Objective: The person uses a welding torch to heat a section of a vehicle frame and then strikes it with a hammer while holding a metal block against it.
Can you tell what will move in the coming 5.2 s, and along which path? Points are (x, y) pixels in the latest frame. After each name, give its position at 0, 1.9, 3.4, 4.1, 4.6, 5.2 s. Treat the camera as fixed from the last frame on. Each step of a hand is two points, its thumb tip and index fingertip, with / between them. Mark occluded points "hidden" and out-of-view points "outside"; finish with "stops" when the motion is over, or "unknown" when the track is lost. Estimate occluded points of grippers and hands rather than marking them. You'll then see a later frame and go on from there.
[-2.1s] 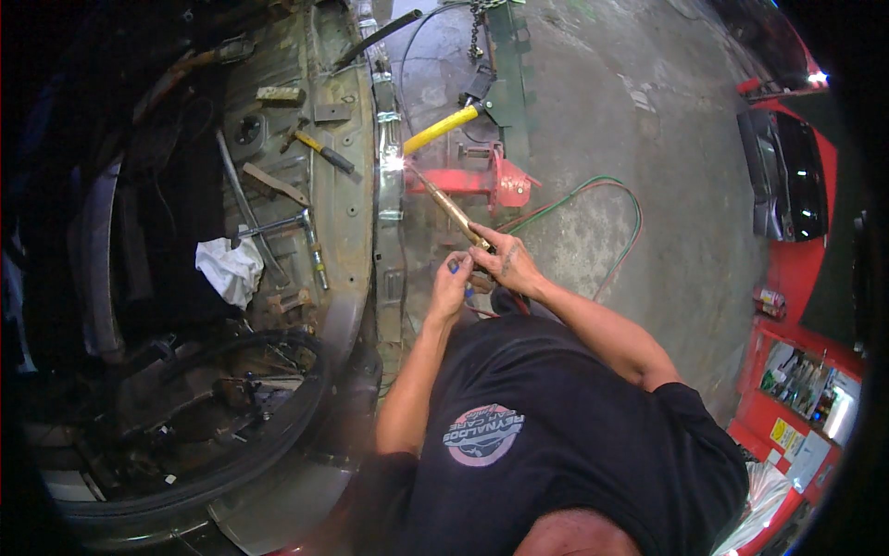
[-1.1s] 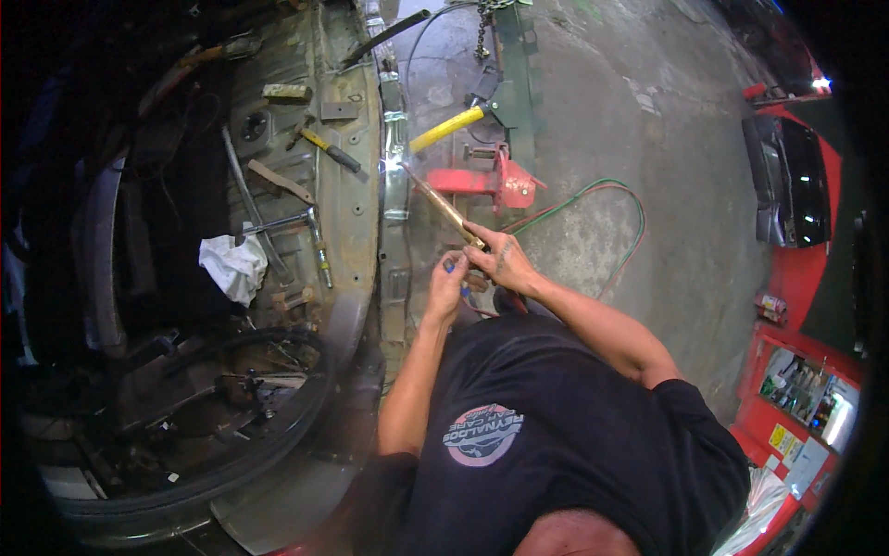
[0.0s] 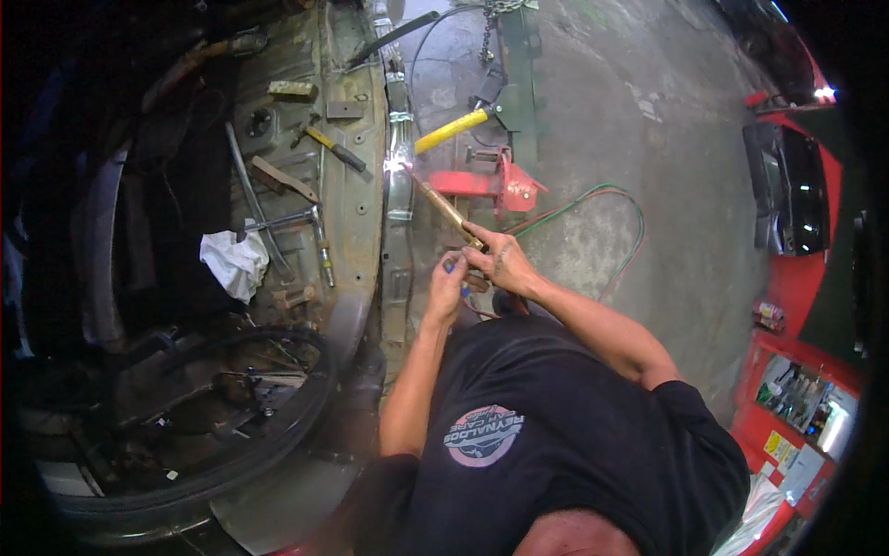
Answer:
brass welding torch: (450, 213) (454, 204) (468, 209) (461, 210) (470, 209) (473, 210)
small blue lighter: (456, 277) (475, 261) (471, 274) stops
left hand: (465, 256)/(471, 257) (483, 241)/(492, 242) (484, 256)/(487, 256) (471, 253)/(475, 256) (479, 253)/(482, 258) (478, 256)/(481, 259)
right hand: (468, 254)/(467, 225) (478, 240)/(470, 207) (488, 253)/(486, 226) (477, 249)/(475, 223) (489, 249)/(487, 221) (489, 250)/(488, 224)

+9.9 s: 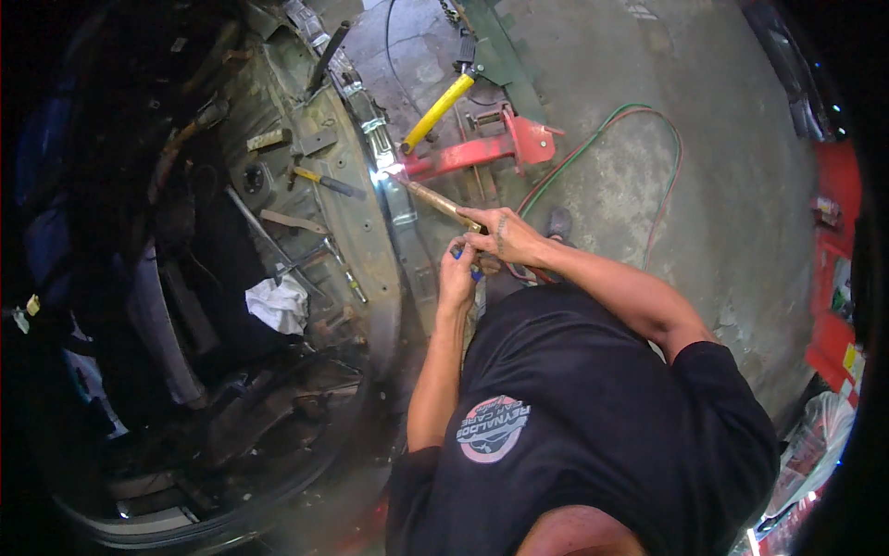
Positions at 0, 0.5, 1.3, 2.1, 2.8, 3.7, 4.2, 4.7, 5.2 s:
brass welding torch: (444, 204) (463, 200) (450, 204) (462, 201) (456, 204) (465, 203) (452, 204) (448, 205) (466, 203)
left hand: (470, 240)/(477, 240) (488, 241)/(494, 237) (475, 241)/(482, 240) (487, 240)/(494, 240) (481, 244)/(487, 242) (488, 243)/(494, 242) (476, 242)/(483, 241) (475, 242)/(482, 240) (487, 241)/(493, 239)
right hand: (470, 239)/(463, 208) (487, 237)/(481, 207) (475, 241)/(469, 209) (489, 236)/(483, 205) (481, 242)/(475, 210) (488, 239)/(482, 208) (477, 240)/(470, 209) (473, 242)/(466, 212) (491, 240)/(486, 211)

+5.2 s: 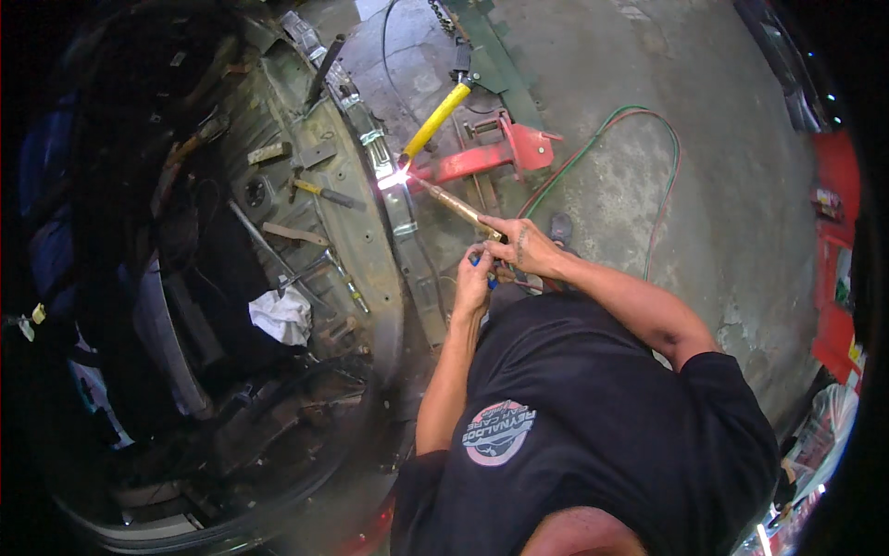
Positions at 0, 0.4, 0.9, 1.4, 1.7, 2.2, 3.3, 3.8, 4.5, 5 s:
brass welding torch: (465, 211) (450, 214) (448, 216) (463, 211) (451, 214) (443, 215) (444, 217) (462, 212) (446, 215) (465, 211)
right hand: (490, 248)/(485, 219) (476, 251)/(469, 222) (472, 252)/(465, 221) (488, 249)/(483, 220) (477, 251)/(471, 221) (470, 251)/(462, 219) (471, 253)/(462, 221) (486, 250)/(480, 220) (471, 251)/(463, 220) (490, 246)/(484, 215)

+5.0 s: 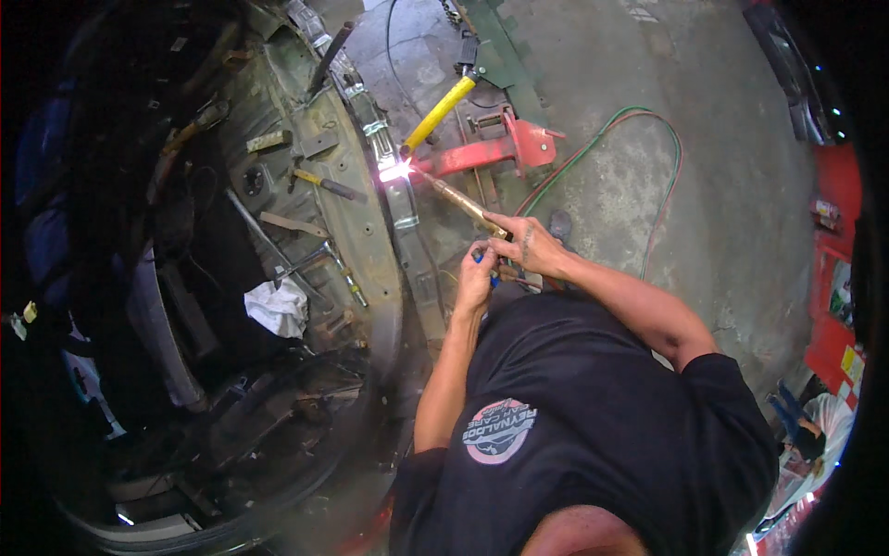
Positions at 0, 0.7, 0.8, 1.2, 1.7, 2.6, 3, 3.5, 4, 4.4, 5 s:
brass welding torch: (469, 207) (445, 210) (451, 209) (467, 207) (455, 210) (469, 208) (452, 211) (467, 208) (459, 210) (465, 209) (452, 210)
right hand: (494, 244)/(489, 212) (472, 246)/(465, 214) (476, 246)/(469, 213) (493, 246)/(488, 215) (478, 247)/(473, 215) (493, 246)/(488, 214) (474, 248)/(468, 217) (489, 246)/(484, 214) (481, 248)/(476, 215) (489, 246)/(483, 214) (476, 248)/(470, 215)

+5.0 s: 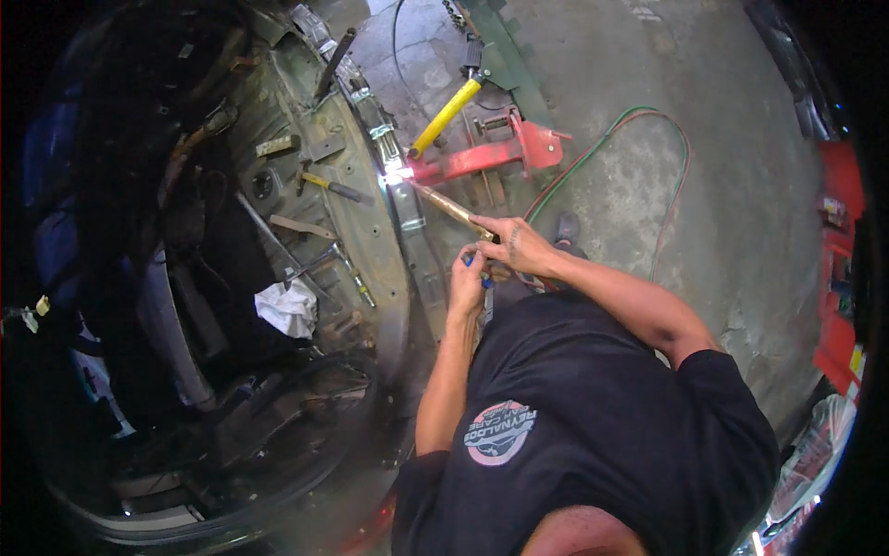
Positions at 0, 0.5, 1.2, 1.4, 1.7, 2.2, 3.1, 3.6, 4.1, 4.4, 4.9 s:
right hand: (481, 249)/(475, 216) (494, 246)/(490, 215) (485, 246)/(480, 215) (478, 248)/(470, 216) (489, 248)/(484, 216) (494, 246)/(491, 216) (497, 246)/(494, 217) (490, 247)/(486, 215) (487, 249)/(482, 220) (478, 248)/(470, 217) (493, 245)/(487, 214)

